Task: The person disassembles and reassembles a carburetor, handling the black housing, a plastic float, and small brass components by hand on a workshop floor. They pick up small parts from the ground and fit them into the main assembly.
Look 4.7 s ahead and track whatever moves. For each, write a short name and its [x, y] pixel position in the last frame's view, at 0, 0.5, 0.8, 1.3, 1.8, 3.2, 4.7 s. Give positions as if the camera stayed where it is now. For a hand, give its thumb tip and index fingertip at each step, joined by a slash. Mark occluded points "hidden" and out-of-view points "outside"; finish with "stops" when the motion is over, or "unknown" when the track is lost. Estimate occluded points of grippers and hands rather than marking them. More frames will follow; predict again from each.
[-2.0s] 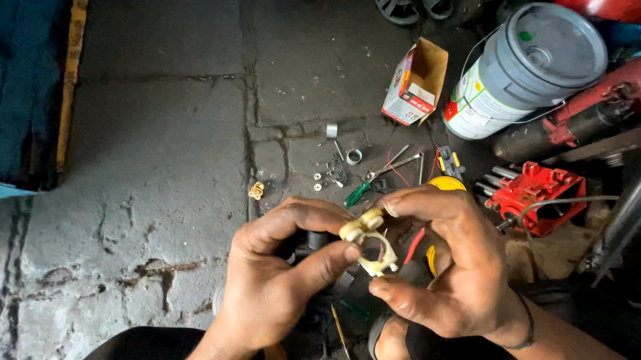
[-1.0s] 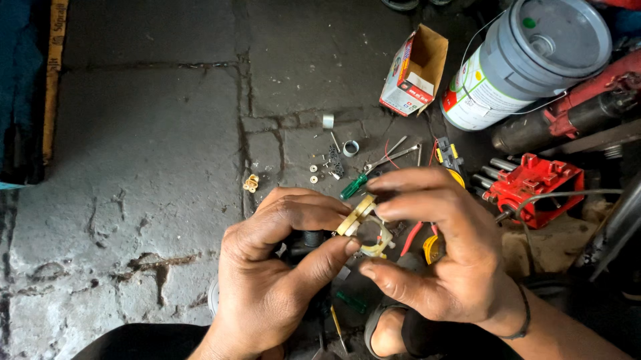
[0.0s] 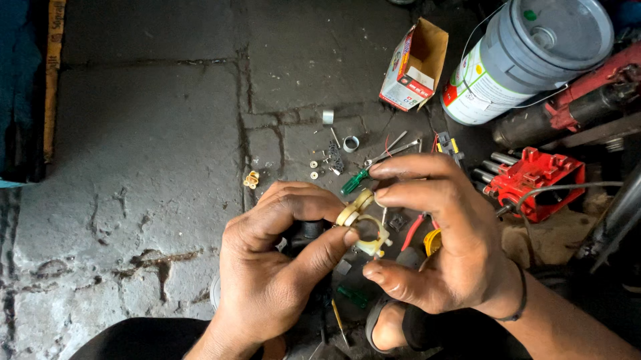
cream plastic float piece: [364, 220] [361, 220] [359, 211] [369, 200] [361, 202] [358, 201] [358, 191]
right hand: [371, 275]/[389, 188] [365, 276]/[379, 198] [358, 258]/[388, 166] [358, 213]/[382, 175] [363, 214]/[374, 187] [360, 212]/[375, 187] [370, 210]/[362, 198]

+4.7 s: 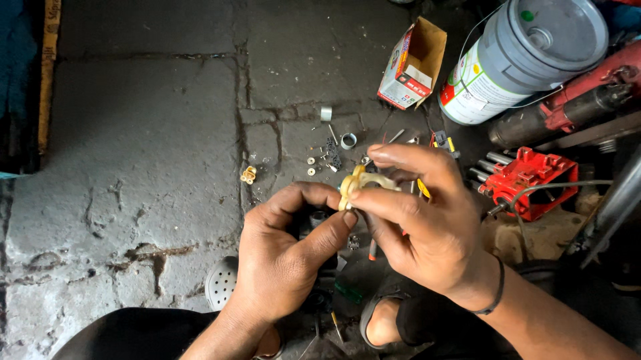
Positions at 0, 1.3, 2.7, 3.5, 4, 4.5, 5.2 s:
cream plastic float piece: [359, 185] [346, 180] [337, 173] [345, 196] [331, 185] [326, 183] [321, 177]
black carburetor housing: [312, 222] [306, 216] [308, 218] [293, 267] [291, 263] stops
left hand: [349, 223]/[343, 211] [342, 209]/[335, 201] [348, 213]/[335, 190] [315, 184]/[333, 207] [307, 180]/[324, 187] [303, 179]/[319, 181] [301, 180]/[316, 179]
right hand: [370, 205]/[362, 191] [375, 206]/[345, 174] [356, 228]/[343, 175] [361, 223]/[356, 200] [374, 200]/[352, 190] [367, 201]/[360, 188] [369, 194]/[349, 168]

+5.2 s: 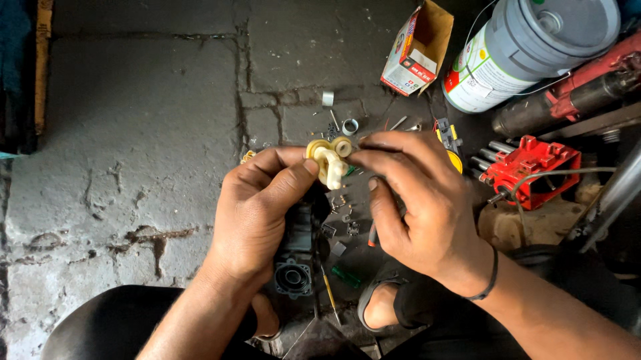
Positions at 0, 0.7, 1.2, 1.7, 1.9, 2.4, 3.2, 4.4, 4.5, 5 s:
cream plastic float piece: [330, 161] [320, 159] [312, 139] [324, 134] [318, 142] [316, 137] [330, 157] [345, 165] stops
black carburetor housing: [299, 243] [303, 242] [297, 226] [302, 224] [296, 226] [298, 218] [303, 233] [310, 238] stops
left hand: [309, 163]/[323, 163] [307, 166]/[315, 161] [296, 150]/[305, 146] [307, 143]/[316, 140] [305, 151]/[311, 146] [303, 145]/[309, 139] [318, 164]/[325, 158] [328, 175]/[335, 165] [328, 174]/[335, 165] [333, 176]/[340, 167]
right hand: [378, 178]/[358, 151] [374, 180]/[355, 149] [453, 94]/[449, 87] [410, 181]/[416, 193] [414, 192]/[417, 199] [418, 207]/[420, 214] [399, 144]/[395, 116] [402, 173]/[369, 128] [403, 171]/[369, 130] [404, 173]/[376, 136]

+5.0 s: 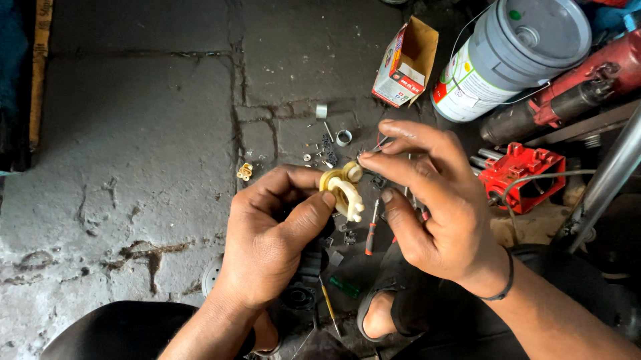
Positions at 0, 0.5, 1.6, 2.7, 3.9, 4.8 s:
cream plastic float piece: [343, 189] [342, 190] [345, 193] [330, 182] [339, 187] [350, 205]
black carburetor housing: [307, 263] [308, 263] [302, 270] [297, 272] [311, 271] [301, 253]
left hand: [328, 198]/[335, 188] [328, 199]/[335, 189] [325, 187]/[339, 197] [306, 183]/[336, 194] [324, 186]/[352, 191] [296, 165]/[307, 190]
right hand: [398, 193]/[369, 159] [394, 185]/[367, 166] [370, 216]/[364, 179] [380, 229]/[357, 183] [353, 221]/[373, 149] [367, 230]/[386, 159]

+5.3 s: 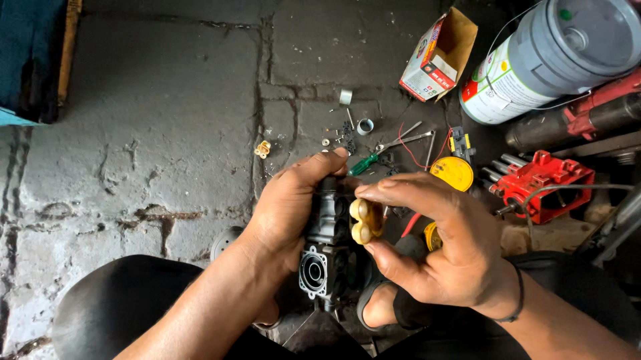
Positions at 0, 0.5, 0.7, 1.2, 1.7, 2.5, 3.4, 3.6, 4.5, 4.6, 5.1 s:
cream plastic float piece: [365, 220] [354, 219] [353, 220] [352, 221] [353, 213] [360, 180] [371, 180] [372, 173] [358, 170] [359, 167] [365, 166]
black carburetor housing: [325, 240] [329, 242] [329, 243] [331, 243] [334, 234] [361, 201] [367, 184] [364, 175] [366, 174] [369, 173] [373, 171]
left hand: [339, 151]/[345, 170] [342, 150]/[343, 172] [342, 152]/[345, 170] [344, 156]/[348, 171] [335, 147]/[342, 162] [349, 147]/[343, 149] [361, 179]/[357, 133] [362, 194]/[358, 134] [345, 185]/[338, 130] [342, 188]/[337, 127] [346, 177]/[344, 130]
right hand: [371, 237]/[389, 184] [357, 243]/[371, 191] [363, 242]/[378, 183] [352, 243]/[367, 183] [364, 235]/[391, 153] [366, 202]/[367, 160] [373, 200]/[383, 153] [379, 200]/[386, 148] [379, 195]/[390, 146] [387, 190]/[391, 145] [392, 177]/[401, 142]

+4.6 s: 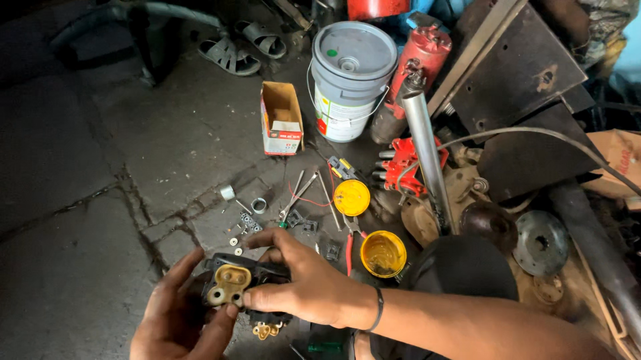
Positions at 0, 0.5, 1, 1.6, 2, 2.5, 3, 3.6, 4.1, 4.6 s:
cream plastic float piece: [228, 285] [231, 282] [251, 294] [254, 299] [251, 298] [253, 296] [259, 301] [260, 301] [259, 298] [255, 296]
black carburetor housing: [240, 283] [241, 281] [252, 283] [259, 285] stops
left hand: [228, 308]/[195, 256] [223, 301]/[202, 255] [241, 282]/[225, 257] [236, 286]/[224, 264] [231, 298]/[222, 265] [247, 306]/[223, 268] [237, 300]/[223, 269] [239, 294]/[227, 266] [242, 293]/[229, 262] [244, 300]/[226, 266]
right hand: [249, 304]/[246, 247] [244, 292]/[251, 240] [255, 287]/[259, 245] [260, 291]/[259, 245] [273, 291]/[260, 247] [267, 296]/[263, 244] [277, 298]/[258, 251] [274, 288]/[261, 248] [272, 287]/[260, 252] [264, 294]/[260, 253]

